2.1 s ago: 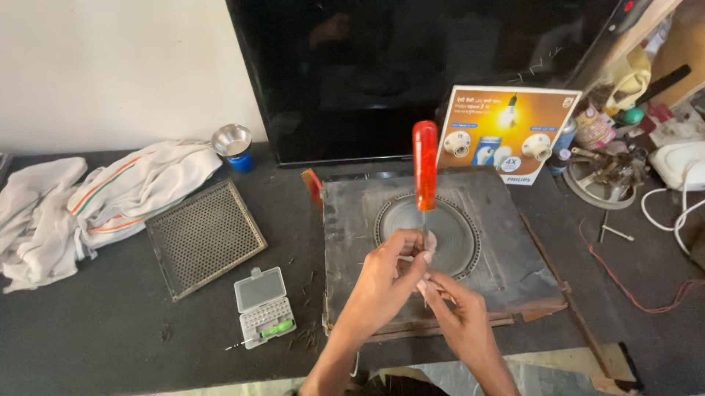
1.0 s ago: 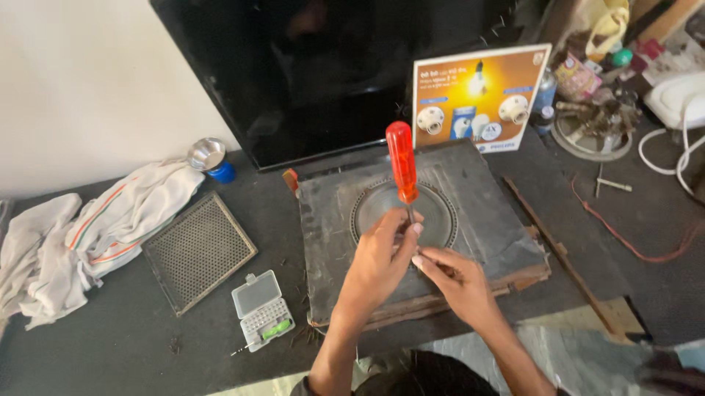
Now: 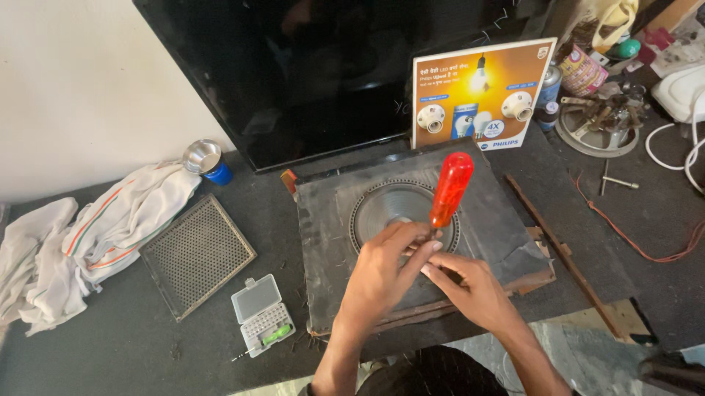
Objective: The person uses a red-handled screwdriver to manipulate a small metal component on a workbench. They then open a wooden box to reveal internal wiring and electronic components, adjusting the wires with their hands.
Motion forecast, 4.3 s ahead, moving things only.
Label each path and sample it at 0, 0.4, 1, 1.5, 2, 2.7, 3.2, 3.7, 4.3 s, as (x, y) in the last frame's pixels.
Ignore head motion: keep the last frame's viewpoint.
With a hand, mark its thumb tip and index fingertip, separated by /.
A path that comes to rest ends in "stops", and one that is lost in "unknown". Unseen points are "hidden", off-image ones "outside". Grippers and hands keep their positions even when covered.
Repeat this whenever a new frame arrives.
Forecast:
red-handled screwdriver: (439, 219) (433, 215) (438, 226) (437, 234) (437, 224) (466, 185) (464, 192) (453, 194) (450, 194)
left hand: (435, 245)/(432, 230) (432, 244)/(428, 231) (435, 248)/(430, 235) (435, 252)/(434, 240) (444, 247)/(444, 229) (438, 263)/(427, 240) (458, 281)/(436, 251) (440, 265)/(433, 250) (448, 280)/(431, 251)
right hand: (428, 271)/(424, 260) (429, 273)/(425, 262) (430, 275)/(425, 260) (432, 277)/(430, 263) (451, 267)/(444, 255) (517, 256)/(504, 244) (508, 249)/(501, 242) (496, 251)/(497, 246) (452, 270)/(488, 246)

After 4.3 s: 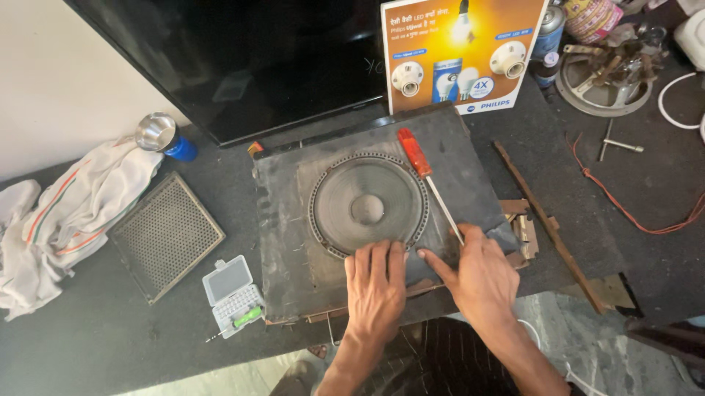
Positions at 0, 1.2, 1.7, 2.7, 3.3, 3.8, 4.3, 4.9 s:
red-handled screwdriver: (425, 173) (421, 169) (431, 161) (420, 155) stops
left hand: (414, 271)/(397, 242) (394, 253)/(387, 235) (337, 189)/(320, 177) (325, 183)/(320, 181) (326, 186)/(317, 183) (327, 187)/(319, 184) (328, 192)/(317, 188) (331, 191)/(320, 192)
right hand: (424, 257)/(464, 230) (447, 233)/(461, 228) (458, 219)/(466, 212) (361, 170)/(372, 157) (358, 174)/(371, 162) (358, 176)/(371, 164) (354, 179)/(368, 164) (352, 179)/(366, 168)

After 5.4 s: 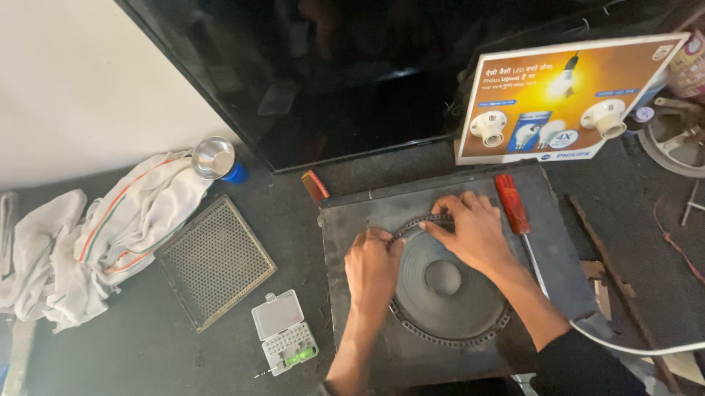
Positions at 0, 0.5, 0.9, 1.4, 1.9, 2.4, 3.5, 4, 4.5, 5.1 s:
red-handled screwdriver: (520, 228) (520, 216) (459, 205) (397, 167) (420, 171) (418, 173) (413, 188) (392, 192) (385, 186) (395, 186)
left hand: (400, 241)/(385, 238) (411, 234)/(400, 219) (445, 213)/(445, 179) (397, 180)/(390, 142) (415, 180)/(408, 140) (415, 179)/(407, 140) (417, 203)/(396, 167) (408, 184)/(373, 165) (406, 177)/(369, 156) (414, 201)/(390, 155)
right hand: (424, 228)/(437, 212) (511, 222)/(529, 213) (466, 221)/(463, 194) (405, 227)/(407, 214) (412, 231)/(415, 218) (409, 230)/(410, 219) (411, 233)/(398, 215) (407, 234)/(410, 224) (404, 229)/(408, 223) (404, 228)/(411, 223)

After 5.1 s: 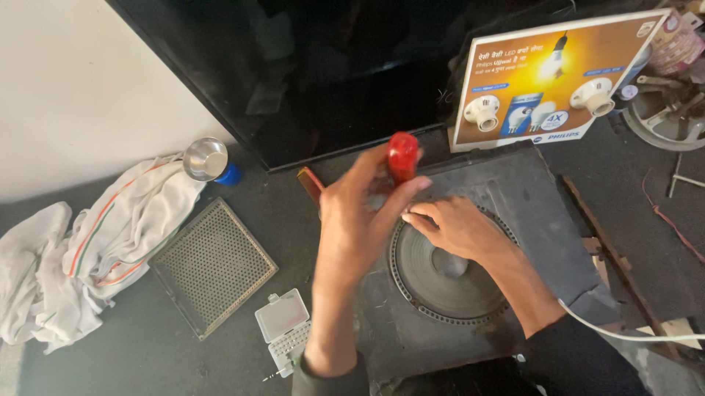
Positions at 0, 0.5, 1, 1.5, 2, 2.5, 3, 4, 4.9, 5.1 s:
red-handled screwdriver: (403, 174) (403, 178) (417, 106) (359, 147) (357, 175) (347, 187) (357, 179) (464, 195) (486, 139) (483, 132)
round speaker driver: (452, 260) (452, 260) (452, 260) (452, 260) (452, 260) (452, 260) (452, 260) (463, 263) (461, 242) (457, 232)
left hand: (428, 184)/(402, 140) (437, 178)/(384, 148) (410, 218)/(387, 222) (392, 208)/(386, 220) (407, 207)/(388, 222) (395, 210)/(390, 223) (393, 206)/(389, 224) (405, 268)/(389, 255) (388, 245)/(384, 242) (379, 232)/(376, 233)
right hand: (409, 218)/(414, 213) (410, 223)/(417, 219) (456, 183)/(451, 184) (418, 188)/(423, 187) (427, 201)/(427, 194) (422, 203)/(416, 192) (424, 196)/(423, 187) (527, 249)/(526, 237) (549, 212)/(526, 217) (550, 204)/(525, 208)

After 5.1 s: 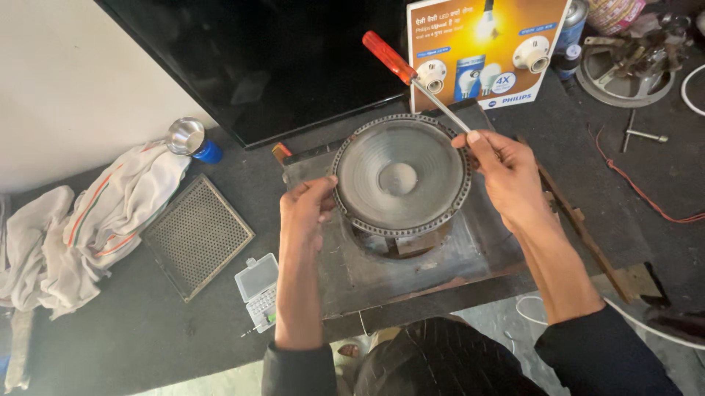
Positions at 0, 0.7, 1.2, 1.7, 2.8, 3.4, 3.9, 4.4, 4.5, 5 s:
red-handled screwdriver: (409, 76) (371, 63) (404, 128) (406, 141) (458, 165) (420, 197) (305, 219) (295, 231) (293, 243) (293, 243)
round speaker driver: (400, 176) (374, 169) (394, 204) (395, 207) (401, 209) stops
left hand: (331, 180)/(332, 184) (306, 181)/(309, 185) (336, 200)/(331, 200) (338, 200)/(330, 199) (441, 298)/(412, 254) (460, 262)/(452, 234) (330, 285)/(321, 266) (301, 273)/(295, 263) (303, 276)/(297, 267) (344, 322)/(309, 305)
right hand: (472, 138)/(455, 147) (445, 126)/(427, 133) (461, 181)/(445, 187) (457, 191)/(453, 201) (518, 233)/(518, 227) (477, 285)/(470, 271) (371, 336)/(355, 320) (347, 323)/(341, 314) (358, 309)/(350, 309) (475, 292)/(490, 281)

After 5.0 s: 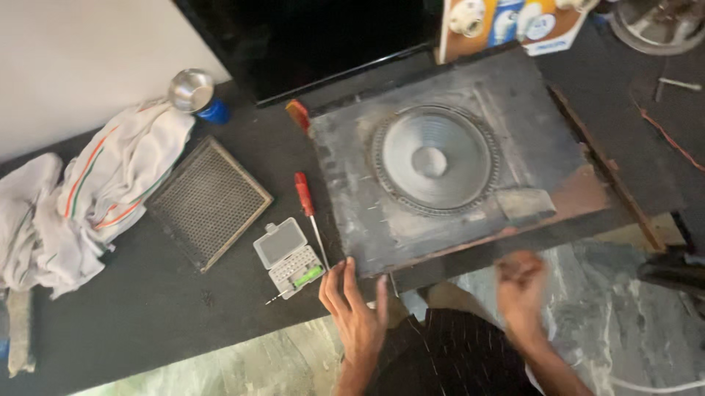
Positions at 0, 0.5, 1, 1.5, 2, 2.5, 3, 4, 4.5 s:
round speaker driver: (433, 160) (433, 160) (454, 161) (479, 108) (467, 52) (457, 43) (480, 79) (473, 85) (481, 79)
wooden speaker box cover: (445, 165) (445, 165) (469, 169) (500, 137) (487, 82) (481, 77) (492, 83) (496, 91) (504, 83)
left hand: (380, 278)/(347, 258) (389, 267)/(359, 264) (366, 271)/(356, 268) (352, 239)/(342, 241) (322, 154)/(306, 153) (323, 146)/(305, 140) (301, 73)/(286, 68) (315, 97)/(297, 87) (315, 127)/(305, 117)
right hand: (506, 259)/(521, 249) (581, 230)/(590, 224) (583, 231)/(594, 229) (651, 188)/(666, 178) (658, 107)/(669, 95) (651, 105)/(669, 87) outside (499, 207)/(493, 190) (543, 209)/(568, 194)

